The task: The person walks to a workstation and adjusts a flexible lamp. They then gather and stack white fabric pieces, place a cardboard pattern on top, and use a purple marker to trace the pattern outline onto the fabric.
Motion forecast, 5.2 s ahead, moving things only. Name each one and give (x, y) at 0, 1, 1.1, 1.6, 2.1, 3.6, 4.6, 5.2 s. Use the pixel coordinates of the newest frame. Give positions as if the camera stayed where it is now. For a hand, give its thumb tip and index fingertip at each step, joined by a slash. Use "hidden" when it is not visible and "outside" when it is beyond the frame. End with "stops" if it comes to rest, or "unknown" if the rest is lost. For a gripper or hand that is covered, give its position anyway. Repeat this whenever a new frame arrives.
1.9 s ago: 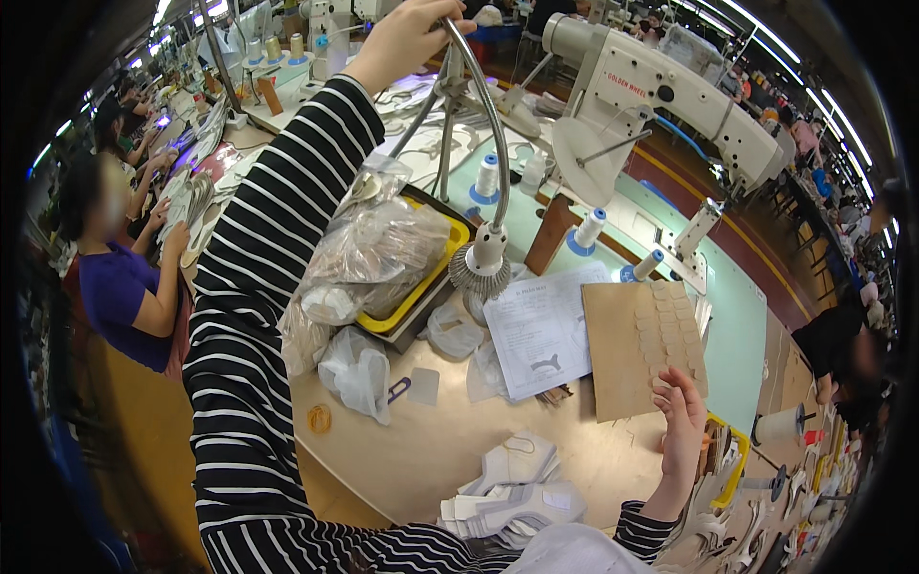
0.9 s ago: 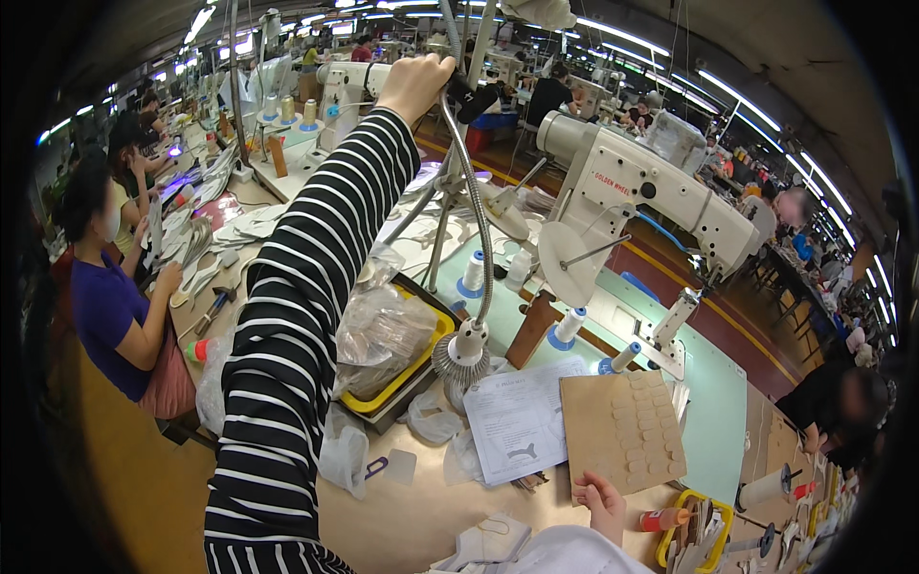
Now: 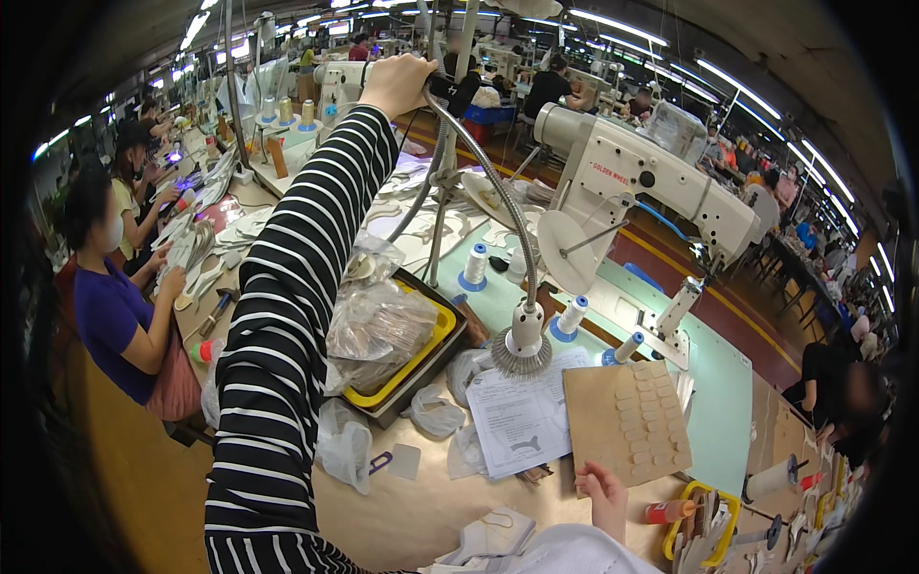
gooseneck UV lamp: (524, 340) (619, 332) (633, 320) (620, 331) (547, 365) (485, 356) (438, 356) (441, 363)
left hand: (431, 91)/(430, 70) (432, 102)/(430, 77) (433, 106)/(427, 82) (439, 105)/(427, 67) (475, 250)/(465, 217) (505, 331)/(498, 301) (450, 337)/(449, 310) (359, 339)/(358, 302)
right hand: (587, 476)/(587, 462) (609, 211)/(601, 194) (620, 195)/(613, 179) (588, 200)/(583, 185) (520, 258)/(516, 236) (668, 545)/(670, 528) (635, 549)/(634, 535) (593, 538)/(591, 528)

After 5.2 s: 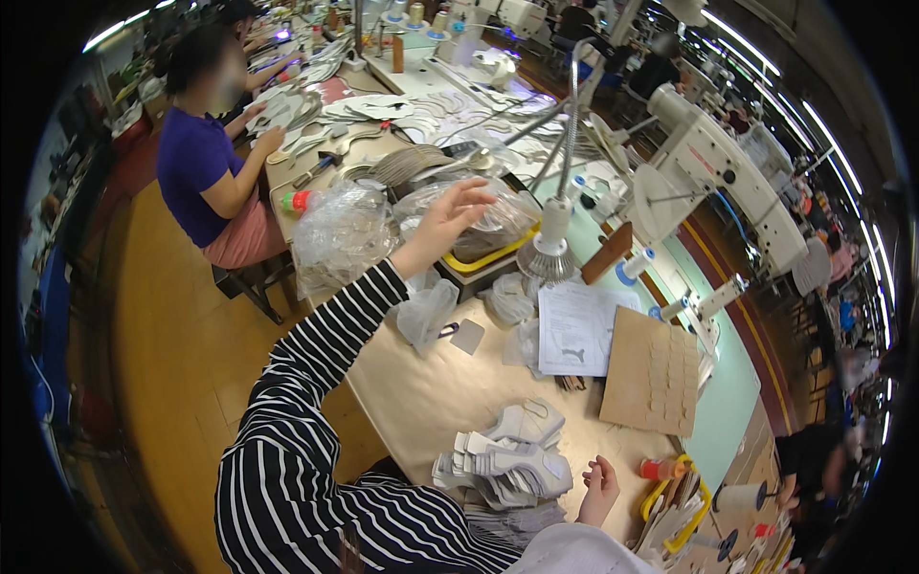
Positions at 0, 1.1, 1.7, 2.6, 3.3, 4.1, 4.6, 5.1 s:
banded bundle of grey-white fabric pieces: (517, 522) (517, 522) (517, 522) (517, 522) (517, 522) (517, 522) (514, 522) (544, 518)
thick stack of white fabric pieces: (505, 471) (505, 471) (505, 471) (505, 471) (505, 471) (505, 471) (508, 458) (502, 447)
left hand: (481, 209)/(487, 181) (389, 159)/(390, 141) (356, 338)/(352, 312) (388, 409)/(402, 395) (385, 408)/(398, 394) (464, 418)/(477, 404) (473, 496)/(521, 468) (473, 471)/(497, 420)
right hand: (597, 465)/(596, 457) (622, 429)/(630, 416) (670, 473)/(679, 455) (583, 520)/(586, 517) (568, 522)/(576, 516) (534, 539)/(576, 533) (509, 533)/(547, 528) (550, 538)/(564, 521)

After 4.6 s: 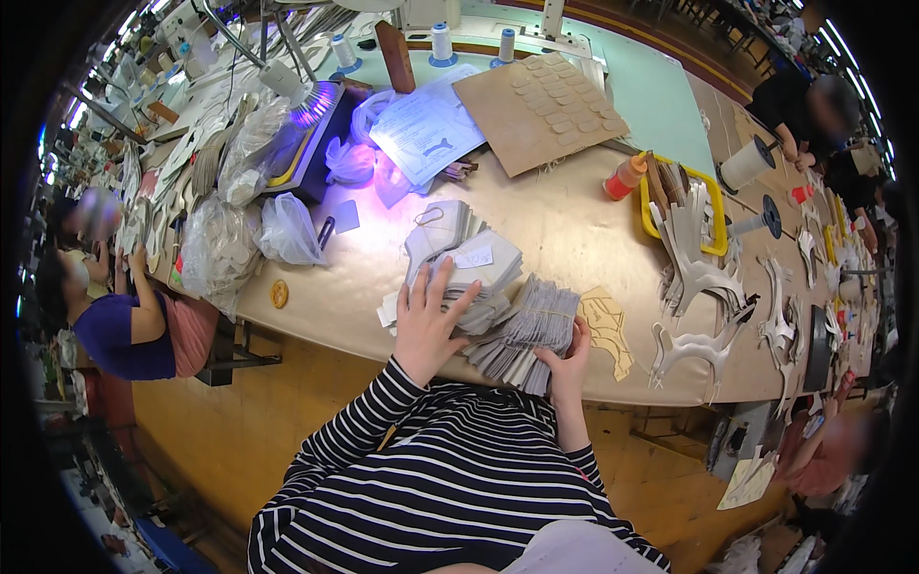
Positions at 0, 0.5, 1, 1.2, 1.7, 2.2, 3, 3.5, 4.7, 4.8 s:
banded bundle of grey-white fabric pieces: (528, 333) (547, 307) (560, 300) (554, 297) (546, 292) (552, 304) (573, 200) stops
banded bundle of white fabric pieces: (438, 227) (438, 227) (438, 227) (438, 227) (438, 227) (438, 227) (438, 227) (438, 255) (400, 117) (400, 117)
thick stack of white fabric pieces: (462, 280) (451, 275) (448, 287) (446, 278) (458, 279) (428, 273) (440, 280) (356, 308) (458, 326) (459, 333)
thin yellow rubber band: hidden (462, 282) (462, 282) (455, 281) (436, 278) (418, 275) (451, 289) hidden (472, 305) (512, 302)
left hand: (467, 339)/(470, 277) (447, 317)/(418, 257) (404, 296)/(396, 284) (481, 334)/(460, 284) (504, 314)/(477, 273) (448, 311)/(395, 260) (464, 317)/(418, 269) (322, 331)/(349, 292) (426, 322)/(466, 312) (428, 322)/(474, 320)
right hand: (536, 347)/(573, 315) (574, 322)/(577, 296) (593, 314)/(597, 284) (585, 311)/(587, 285) (545, 271)/(598, 236) (569, 289)/(604, 264) (542, 224)/(569, 194) (428, 228)/(457, 193) (522, 296)/(521, 312) (548, 301)/(542, 318)

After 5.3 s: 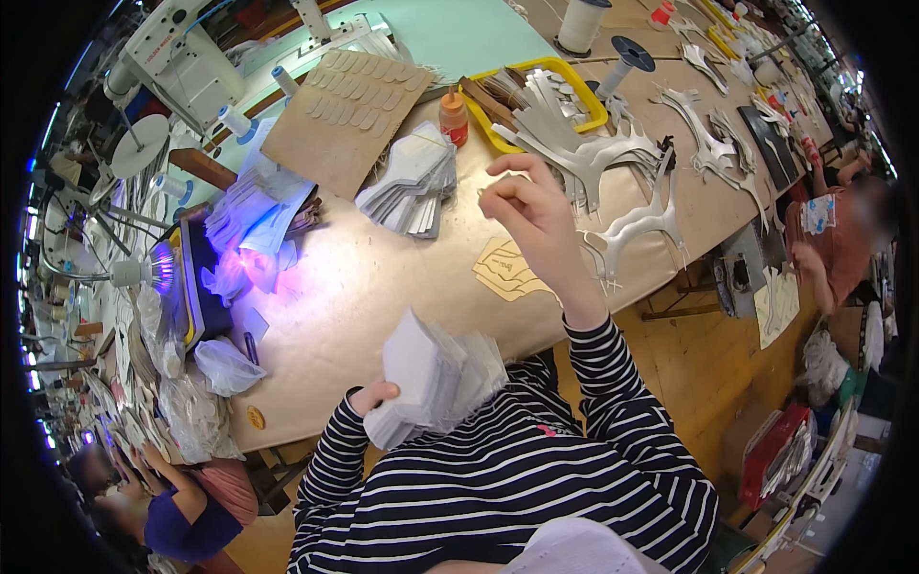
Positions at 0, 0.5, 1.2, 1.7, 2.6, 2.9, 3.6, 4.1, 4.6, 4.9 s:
thick stack of white fabric pieces: (434, 377) (312, 329) (345, 322) (340, 325) (342, 325) (342, 326) (342, 324) (344, 328) (359, 317) (292, 340)
left hand: (387, 388)/(416, 373) (329, 339)/(292, 317) (334, 322)/(297, 306) (358, 328)/(338, 304) (347, 323)/(340, 325) (332, 323)/(326, 323) (315, 324)/(312, 326) (324, 339)/(287, 328) (376, 336)/(323, 299) (359, 337)/(323, 307)
right hand: (489, 215)/(491, 211) (546, 235)/(546, 218) (491, 269)/(485, 256) (405, 294)/(403, 285) (357, 301)/(380, 257) (357, 301)/(379, 259) (347, 305)/(369, 263) (356, 301)/(374, 261) (383, 293)/(386, 271) (384, 308)/(378, 276)

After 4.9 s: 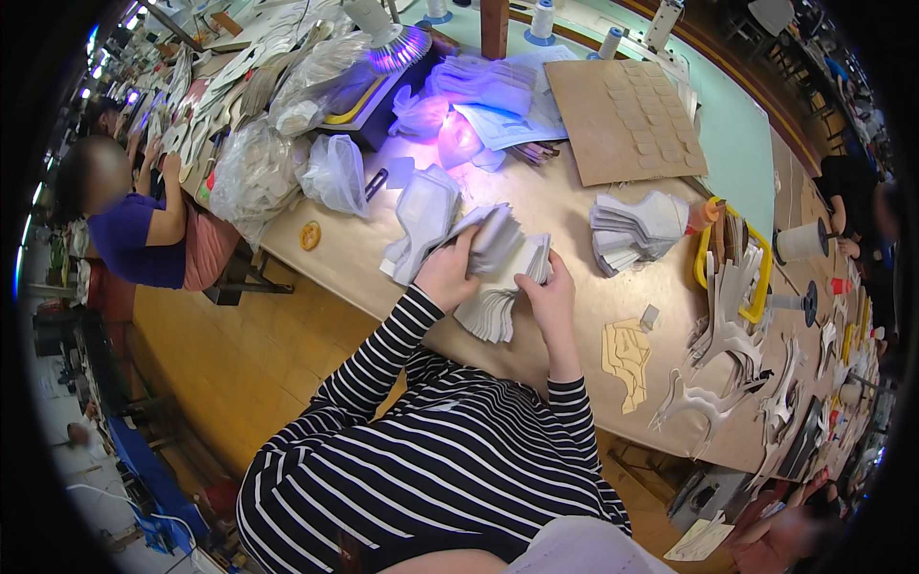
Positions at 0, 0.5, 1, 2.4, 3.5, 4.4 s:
thick stack of white fabric pieces: (427, 215) (427, 215) (427, 215) (488, 243) (477, 267) (682, 413)
small stack of white fabric pieces: (505, 287) (620, 324) (673, 313) (682, 340) stops
small stack of white fabric pieces: (485, 237) (476, 259) (508, 263) (377, 258) stops
small stack of white fabric pieces: hidden hidden hidden (422, 224) (426, 216) (664, 297)
left hand: (471, 273)/(470, 222) (477, 269)/(479, 253) (499, 293)/(488, 251) (474, 275)/(458, 237) (428, 232)/(408, 214) (651, 303)/(661, 269)
right hand: (520, 277)/(536, 249) (647, 336)/(656, 324) (673, 337)/(695, 321) (482, 263)/(481, 262) (499, 281)/(503, 265) (687, 429)/(683, 407)

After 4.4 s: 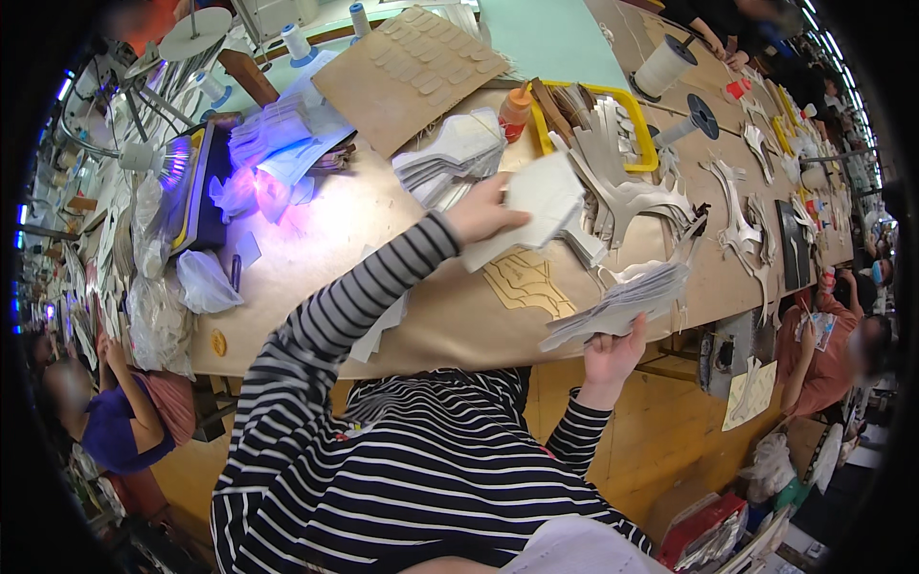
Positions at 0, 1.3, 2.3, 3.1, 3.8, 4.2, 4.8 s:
thick stack of white fabric pieces: (620, 303) (387, 297) (381, 283) (360, 265) (339, 242) (354, 260) (301, 281)
tan cardboard pattern with cutouts: (526, 283) (526, 283) (526, 283) (541, 288) (500, 309) (476, 291) (405, 275)
left hand: (518, 220)/(514, 182) (326, 311)/(296, 287) (388, 302)/(371, 257) (355, 305)/(330, 274) (346, 274)/(316, 262) (363, 295)/(341, 283) (314, 317)/(294, 309)
right hand: (642, 313)/(624, 295) (433, 310)/(430, 294) (543, 296)/(565, 270) (571, 304)/(581, 287) (538, 327)/(544, 313) (517, 309)/(520, 306) (460, 282)/(460, 274)

